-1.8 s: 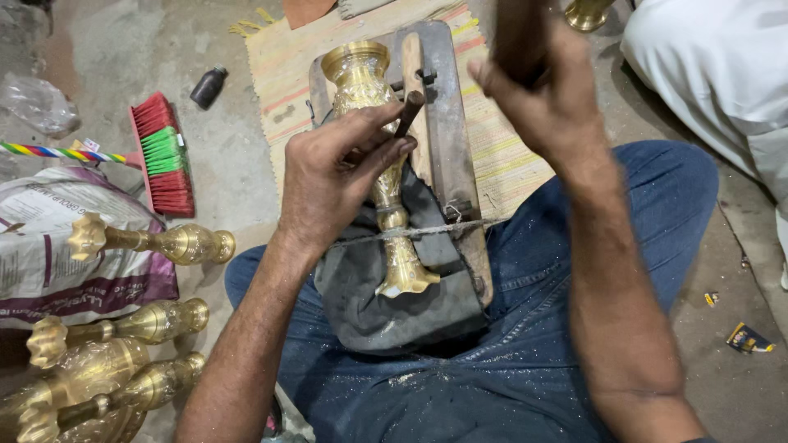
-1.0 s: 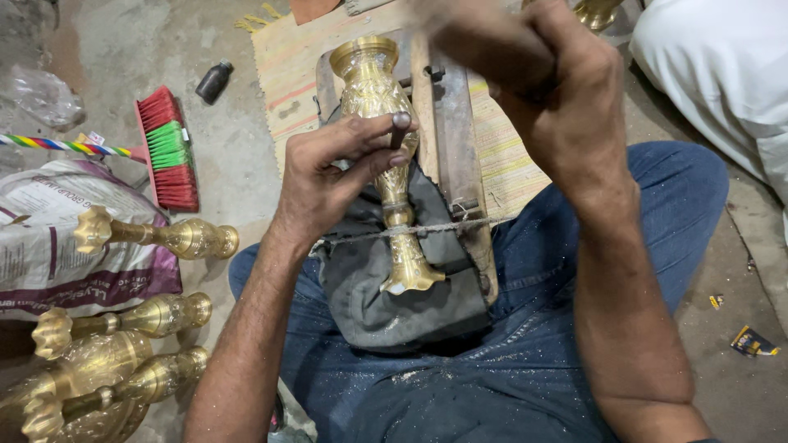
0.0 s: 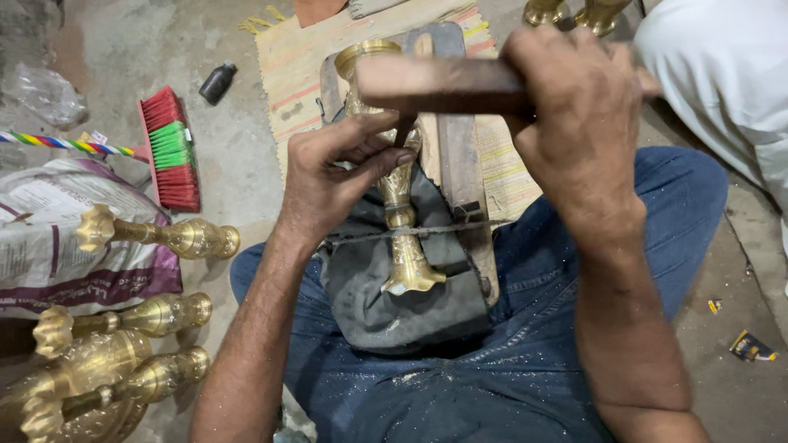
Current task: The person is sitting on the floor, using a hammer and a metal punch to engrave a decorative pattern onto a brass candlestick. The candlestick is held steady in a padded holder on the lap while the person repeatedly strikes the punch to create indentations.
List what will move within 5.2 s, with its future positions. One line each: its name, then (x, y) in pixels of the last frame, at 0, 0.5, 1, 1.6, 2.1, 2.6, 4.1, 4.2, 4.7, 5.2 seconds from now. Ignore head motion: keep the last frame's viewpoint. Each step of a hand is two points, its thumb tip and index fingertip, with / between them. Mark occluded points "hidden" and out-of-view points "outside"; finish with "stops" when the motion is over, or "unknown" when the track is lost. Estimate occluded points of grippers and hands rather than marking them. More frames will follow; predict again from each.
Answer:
wooden block mallet: (480, 86) (391, 72) (399, 70) (466, 79) (479, 79) (488, 80) (518, 63) (481, 92) (485, 80) (517, 65)
dark metal punch: (403, 133) (285, 168) (357, 163) (413, 143) (416, 138) (418, 138) (413, 137) stops
left hand: (398, 157)/(395, 116) (306, 179)/(292, 156) (375, 179)/(362, 154) (415, 171)/(409, 138) (416, 169)/(409, 131) (420, 167)/(413, 129) (414, 169)/(405, 130) (417, 169)/(408, 137) (415, 168)/(407, 131) (410, 166)/(405, 127)
right hand: (515, 83)/(513, 56) (383, 138)/(422, 27) (382, 132)/(394, 42) (483, 111)/(473, 59) (482, 92)/(499, 68) (518, 94)/(517, 66) (486, 104)/(504, 48) (496, 95)/(506, 69) (512, 94)/(516, 65) (521, 99)/(517, 69)

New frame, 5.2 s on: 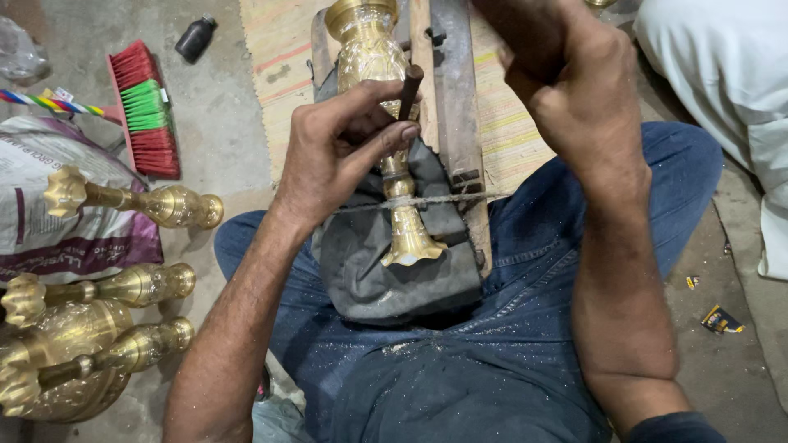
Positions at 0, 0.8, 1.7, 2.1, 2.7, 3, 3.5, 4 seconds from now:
wooden block mallet: (523, 27) (540, 32) (508, 23) (495, 35) (522, 20) (512, 16) (502, 19) (531, 12)
dark metal punch: (406, 100) (401, 99) (399, 94) (401, 91) (395, 94) (394, 92) stops
left hand: (406, 134)/(403, 91) (404, 131)/(397, 91) (403, 125)/(397, 88) (406, 128)/(396, 99) (401, 125)/(391, 85) (402, 125)/(391, 90) (401, 128)/(387, 98) (398, 121)/(384, 85)
right hand: (524, 66)/(523, 32) (507, 56)/(536, 24) (527, 49)/(539, 13) (539, 54)/(538, 20) (512, 39)/(523, 31) (525, 35)/(523, 6) (529, 49)/(535, 42) (499, 29)/(532, 38)

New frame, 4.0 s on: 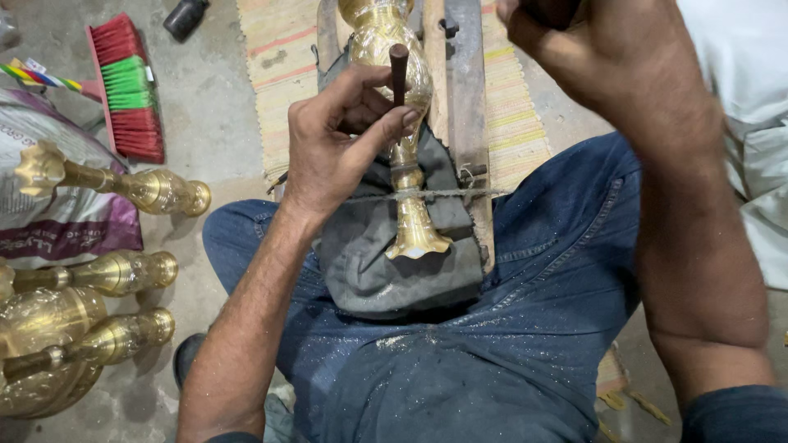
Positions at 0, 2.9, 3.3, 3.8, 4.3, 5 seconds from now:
wooden block mallet: (548, 10) hidden (404, 16) outside outside (462, 22)
dark metal punch: (399, 81) (311, 92) (300, 135) (402, 94) (398, 85) (399, 85)
left hand: (406, 113)/(395, 75) (339, 105)/(322, 93) (323, 141)/(308, 128) (413, 118)/(390, 75) (403, 115)/(386, 70) (403, 116)/(392, 77)

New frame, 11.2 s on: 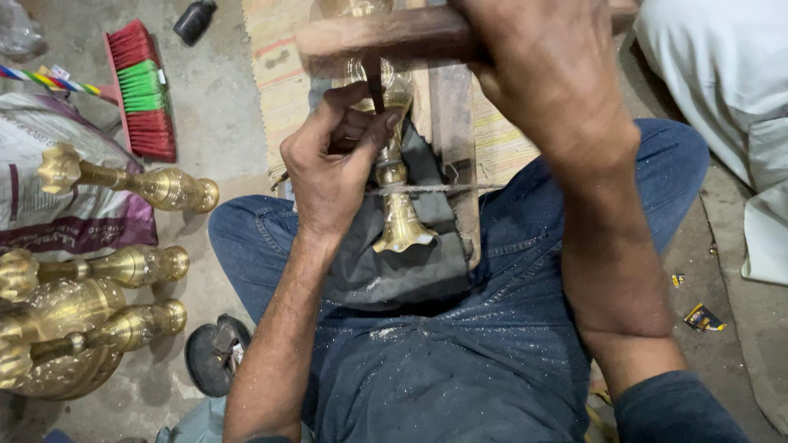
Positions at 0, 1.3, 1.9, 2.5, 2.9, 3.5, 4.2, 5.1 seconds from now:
wooden block mallet: (443, 33) (368, 22) (374, 10) (402, 19) (397, 10) (406, 12) (394, 15) outside
dark metal punch: (376, 89) (309, 169) (311, 161) (482, 212) (470, 221) (373, 150) (354, 101) (372, 91)
left hand: (387, 118)/(369, 86) (329, 174)/(312, 160) (330, 167)/(317, 152) (480, 225)/(476, 198) (466, 234)/(464, 205) (387, 166)/(379, 153) (375, 113)/(350, 80) (386, 109)/(365, 76)
right hand: (478, 44)/outside (350, 95)/outside (369, 94)/outside (381, 90)/outside (376, 71)/outside (380, 70)/outside (364, 77)/outside (516, 9)/outside

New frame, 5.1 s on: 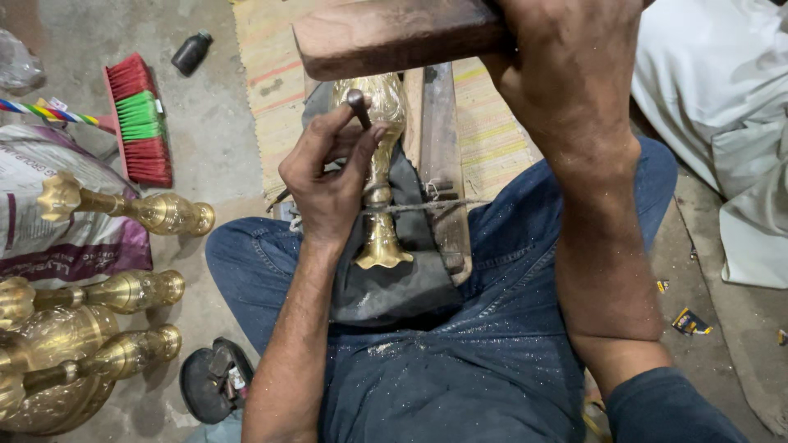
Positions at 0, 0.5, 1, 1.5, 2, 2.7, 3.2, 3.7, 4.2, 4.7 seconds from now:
wooden block mallet: (456, 27) (438, 23) (430, 26) (437, 35) (428, 28) (421, 14) (426, 48) (429, 33) stops
right hand: (493, 39)/(501, 3) (469, 28)/outside (462, 19)/outside (460, 32)/(462, 6) (461, 47)/(466, 9) (446, 43)/outside (454, 46)/outside (447, 37)/(451, 5) (450, 35)/outside (451, 34)/(449, 3)

